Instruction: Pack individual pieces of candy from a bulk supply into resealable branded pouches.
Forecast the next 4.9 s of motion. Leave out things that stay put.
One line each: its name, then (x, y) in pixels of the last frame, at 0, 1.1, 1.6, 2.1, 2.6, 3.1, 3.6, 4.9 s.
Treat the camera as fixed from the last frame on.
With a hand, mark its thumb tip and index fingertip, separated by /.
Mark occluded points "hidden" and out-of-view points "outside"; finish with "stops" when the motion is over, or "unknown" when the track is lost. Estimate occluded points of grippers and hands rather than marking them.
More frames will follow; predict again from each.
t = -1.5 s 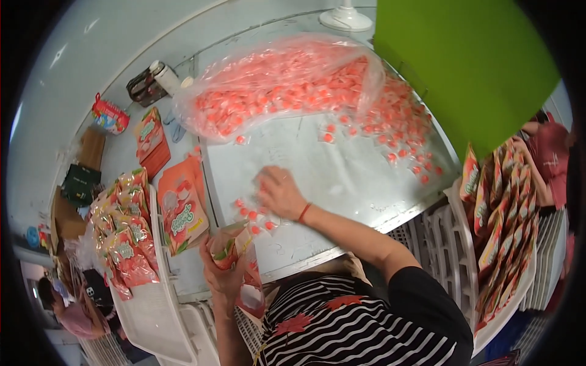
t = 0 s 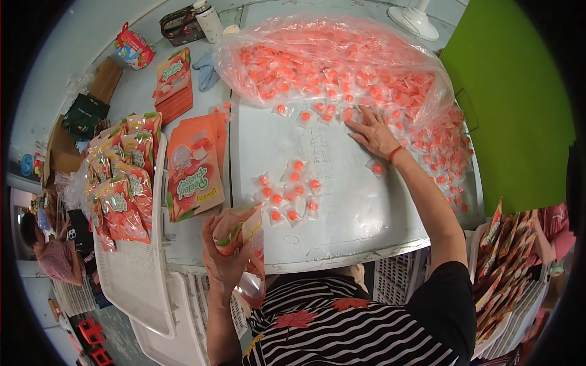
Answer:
orange Peeled Fudge pouch: (245, 249) (239, 253) (234, 255) (239, 231) (230, 243) (246, 222) (242, 218) (233, 218)
handful of wrapped pink candies: (290, 192) (290, 192) (290, 192) (290, 192) (290, 192) (299, 189) (295, 191) (269, 204)
left hand: (247, 243)/(212, 215) (243, 246)/(208, 220) (241, 248)/(206, 224) (271, 242)/(228, 206) (275, 241)/(253, 216) (265, 232)/(238, 215) (270, 224)/(245, 204) (271, 214)/(245, 193)
right hand: (350, 135)/(346, 120) (357, 108)/(354, 102) (295, 158)/(293, 144) (276, 264)/(265, 229) (265, 241)/(257, 238) (300, 201)/(302, 163) (292, 189)/(286, 176) (258, 165)/(262, 163)

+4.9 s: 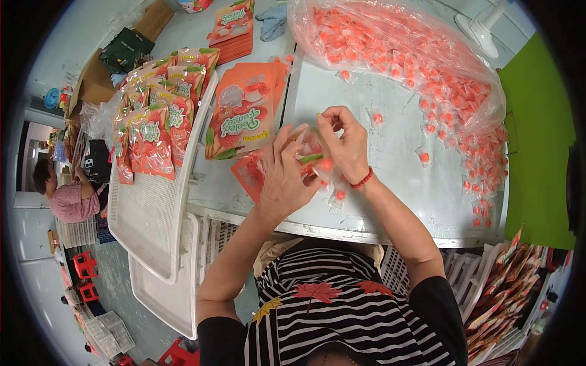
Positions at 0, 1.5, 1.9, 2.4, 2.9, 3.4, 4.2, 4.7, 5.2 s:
orange Peeled Fudge pouch: (279, 165) (301, 155) (301, 151) (298, 150) (287, 168) (300, 178) (303, 177) (284, 179) (264, 180)
handful of wrapped pink candies: (330, 156) (370, 102) (330, 129) hidden hidden hidden hidden hidden hidden
handful of wrapped pink candies: hidden hidden hidden hidden (339, 115) (339, 115) (339, 115) (339, 115) (298, 112)
left hand: (318, 171)/(302, 140) (329, 170)/(305, 140) (339, 162)/(316, 127) (332, 152)/(312, 119) (317, 152)/(291, 122) (303, 174)/(287, 148) (325, 135)/(317, 129) (270, 196)/(271, 183) (256, 204)/(253, 195)
right hand: (320, 117)/(323, 116) (376, 82)/(357, 84) (352, 89)/(345, 86) (348, 121)/(343, 110) (352, 136)/(356, 122) (346, 154)/(347, 143) (333, 172)/(335, 159) (348, 135)/(369, 109) (297, 131)/(300, 117)

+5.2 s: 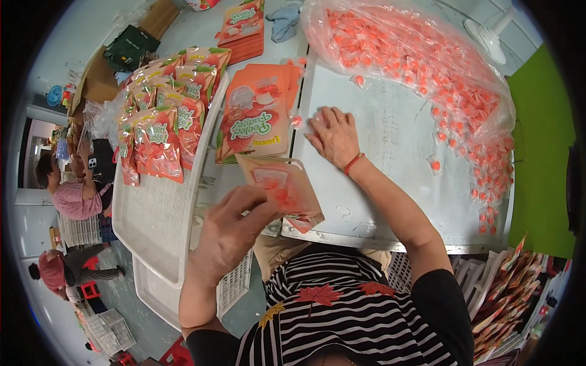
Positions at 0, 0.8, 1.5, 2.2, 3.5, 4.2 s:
orange Peeled Fudge pouch: (284, 190) (300, 169) (328, 178) (315, 150) (306, 198) (290, 187)
handful of wrapped pink candies: (322, 124) (311, 117) hidden hidden hidden hidden
left hand: (274, 215)/(272, 206) (284, 206)/(299, 187) (328, 186)/(338, 175) (317, 176)/(317, 161) (287, 173)/(293, 164) (268, 183)/(274, 168)
right hand: (311, 136)/(314, 122) (317, 112)/(320, 108) (334, 134)/(341, 125) (346, 171)/(343, 156) (335, 189)/(345, 171) (316, 204)/(317, 173)

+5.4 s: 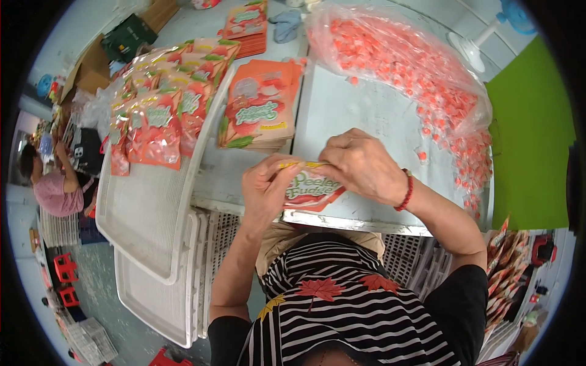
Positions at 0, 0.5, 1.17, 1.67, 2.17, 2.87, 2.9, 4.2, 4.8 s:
orange Peeled Fudge pouch: (309, 185) (301, 188) (277, 203) (141, 159) (167, 128) stops
orange Peeled Fudge pouch: (258, 107) (258, 107) (258, 107) (258, 107) (258, 107) (258, 107) (258, 107) (258, 111) (277, 107)
left hand: (290, 169)/(294, 164) (256, 161)/(260, 168) (278, 174)/(282, 167) (136, 146)/(122, 134) (196, 149)/(148, 139) (239, 152)/(224, 122) (245, 150)/(235, 123) (273, 132)/(265, 126) (292, 127)/(295, 110)
right hand: (317, 175)/(324, 165) (309, 184)/(320, 174) (313, 188)/(318, 176) (174, 130)/(186, 119) (186, 104)/(185, 89) (342, 160)/(342, 150) (340, 164)/(340, 154) (284, 130)/(283, 138) (290, 134)/(288, 139)

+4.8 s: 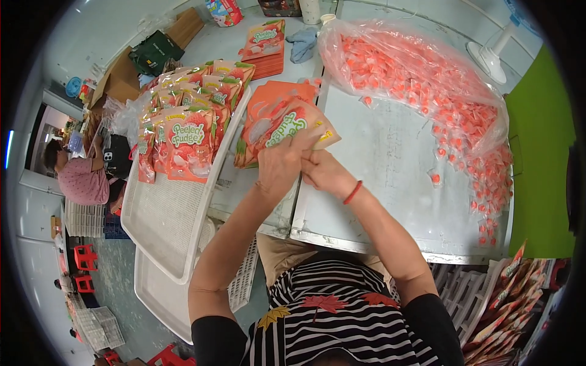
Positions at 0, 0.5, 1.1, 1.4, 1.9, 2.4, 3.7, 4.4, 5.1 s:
orange Peeled Fudge pouch: (291, 126) (325, 121) (358, 141) (365, 148) (362, 164) (353, 187) (300, 227) stops
handful of wrapped pink candies: hidden hidden hidden hidden hidden hidden (387, 151) (387, 150) (341, 165)
left hand: (303, 147)/(305, 131) (329, 148)/(337, 129) (345, 140)/(350, 129) (358, 141)/(363, 133) (358, 179)/(352, 164) (353, 189)/(350, 180) (303, 219)/(300, 208) (301, 222)/(295, 211) (306, 216)/(305, 205)
right hand: (301, 154)/(300, 159) (335, 148)/(325, 145) (362, 183)/(362, 173) (370, 178)/(367, 171) (391, 190)/(391, 185) (428, 146)/(432, 136) (415, 170)/(417, 156) (406, 134)/(403, 122) (418, 152)/(424, 141)

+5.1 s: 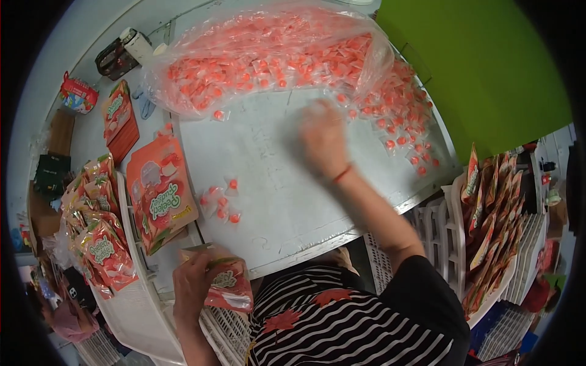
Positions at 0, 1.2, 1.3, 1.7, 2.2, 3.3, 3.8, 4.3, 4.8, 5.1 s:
orange Peeled Fudge pouch: (223, 278) (225, 279) (224, 279) (225, 280) (225, 280) (225, 280) (224, 280) (227, 282) (225, 281) (231, 246)
handful of wrapped pink candies: (316, 114) (300, 153) (300, 153) (300, 153) (280, 152) (234, 182) stops
handful of wrapped pink candies: hidden hidden hidden hidden hidden (329, 160) (329, 160) (329, 160) (318, 164) (283, 162)
left hand: (221, 266)/(214, 257) (223, 270)/(212, 262) (222, 270)/(212, 261) (223, 270)/(213, 262) (223, 271)/(215, 262) (221, 271)/(213, 261) (222, 272)/(213, 264) (226, 273)/(214, 266) (222, 270)/(213, 262) (237, 250)/(228, 242)
right hand: (296, 132)/(298, 117) (353, 139)/(350, 124) (340, 150)/(334, 134) (342, 143)/(337, 128) (263, 169)/(266, 147) (355, 123)/(348, 116) (363, 114)/(347, 114) (329, 103)/(329, 95) (317, 176)/(316, 142) (285, 170)/(282, 153)

